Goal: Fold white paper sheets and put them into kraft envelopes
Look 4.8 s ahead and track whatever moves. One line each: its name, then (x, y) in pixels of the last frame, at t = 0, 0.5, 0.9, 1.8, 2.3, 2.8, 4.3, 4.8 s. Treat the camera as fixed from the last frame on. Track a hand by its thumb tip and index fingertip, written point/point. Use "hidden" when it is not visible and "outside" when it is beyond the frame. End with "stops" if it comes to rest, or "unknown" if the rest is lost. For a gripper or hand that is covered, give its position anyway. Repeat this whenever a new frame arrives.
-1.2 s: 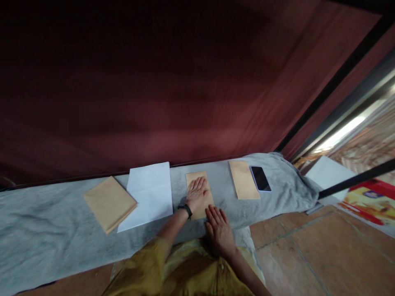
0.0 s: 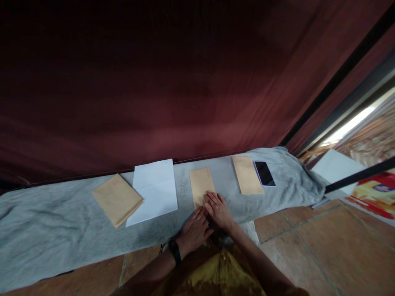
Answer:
left hand: (213, 231)/(214, 216) (212, 230)/(215, 213) (214, 232)/(215, 213) (213, 200)/(212, 188) (211, 189)/(208, 178) (203, 217)/(207, 207) (210, 208)/(206, 207) (203, 199)/(204, 191)
right hand: (207, 206)/(203, 197) (204, 183)/(204, 173) (211, 207)/(208, 195) (217, 219)/(214, 205) (217, 219)/(214, 205) (217, 219)/(214, 205) (218, 211)/(212, 212) (210, 222)/(207, 208)

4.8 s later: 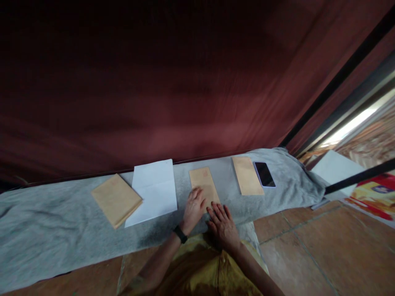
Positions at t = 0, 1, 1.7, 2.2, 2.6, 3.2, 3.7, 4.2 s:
left hand: (203, 200)/(204, 192) (214, 204)/(215, 192) (211, 233)/(211, 211) (212, 236)/(209, 209) (213, 236)/(209, 210) (213, 234)/(209, 210) (215, 189)/(212, 178) (213, 203)/(216, 192)
right hand: (210, 223)/(207, 209) (212, 221)/(211, 207) (216, 219)/(215, 205) (212, 223)/(210, 209) (214, 223)/(211, 208) (219, 220)/(217, 206) stops

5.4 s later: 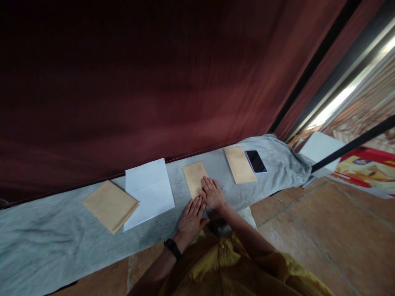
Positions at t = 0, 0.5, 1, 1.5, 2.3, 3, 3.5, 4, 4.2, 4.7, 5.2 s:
left hand: (208, 219)/(206, 202) (207, 219)/(205, 202) (208, 219)/(206, 201) (206, 221)/(202, 203) (214, 222)/(210, 204) (213, 225)/(207, 205) (211, 204)/(207, 190) (210, 176)/(205, 167) (209, 174)/(205, 165) (213, 190)/(210, 180) (215, 216)/(213, 200)
right hand: (201, 192)/(201, 180) (205, 186)/(206, 176) (207, 203)/(205, 191) (212, 210)/(211, 196) (211, 214)/(208, 201) (216, 211)/(213, 199) stops

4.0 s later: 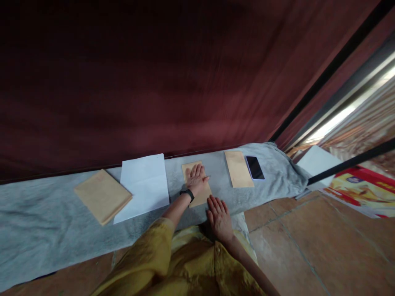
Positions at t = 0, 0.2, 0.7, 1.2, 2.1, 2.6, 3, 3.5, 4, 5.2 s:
left hand: (208, 177)/(204, 168) (207, 175)/(204, 166) (209, 192)/(208, 181) (209, 218)/(208, 201) (194, 203)/(188, 193) (201, 196)/(200, 192) (206, 202)/(202, 193) (193, 203)/(194, 194) (208, 184)/(207, 173) (213, 219)/(215, 204)
right hand: (210, 211)/(208, 199) (209, 211)/(207, 199) (209, 212)/(207, 200) (210, 213)/(207, 200) (210, 211)/(207, 199) (211, 200)/(206, 197) (207, 199)/(204, 207) (209, 213)/(206, 201) (209, 214)/(207, 201) (213, 213)/(212, 198)

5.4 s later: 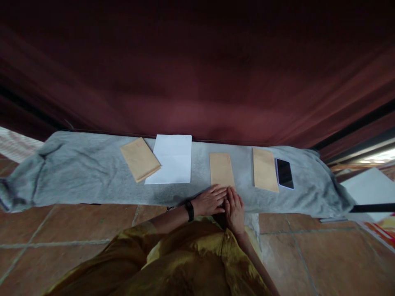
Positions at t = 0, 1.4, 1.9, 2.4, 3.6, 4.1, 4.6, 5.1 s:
kraft envelope: (222, 171) (223, 171) (224, 170) hidden (265, 169) stops
left hand: (226, 213)/(231, 198) (214, 197)/(222, 193) (213, 197)/(221, 191) (210, 195)/(220, 190) (212, 198)/(220, 192) stops
right hand: (228, 203)/(228, 190) (236, 189)/(232, 188) unknown

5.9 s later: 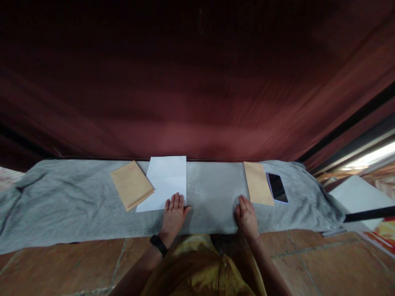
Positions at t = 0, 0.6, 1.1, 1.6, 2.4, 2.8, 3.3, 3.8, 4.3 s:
white paper sheet: (165, 183) (170, 185) (206, 195) (214, 191) stops
left hand: (187, 207)/(183, 196) (191, 208)/(193, 203) (228, 225)/(229, 219) (221, 226)/(220, 212) (209, 206)/(207, 193) (207, 210)/(201, 195) (207, 209)/(200, 194) (208, 208)/(205, 195) (211, 200)/(210, 187)
right hand: (238, 208)/(237, 198) (239, 208)/(238, 198) (227, 205)/(226, 198) (236, 206)/(234, 198) (216, 203)/(218, 192) (223, 204)/(229, 192) (224, 203)/(229, 192) (218, 207)/(220, 195) (222, 199)/(223, 189)

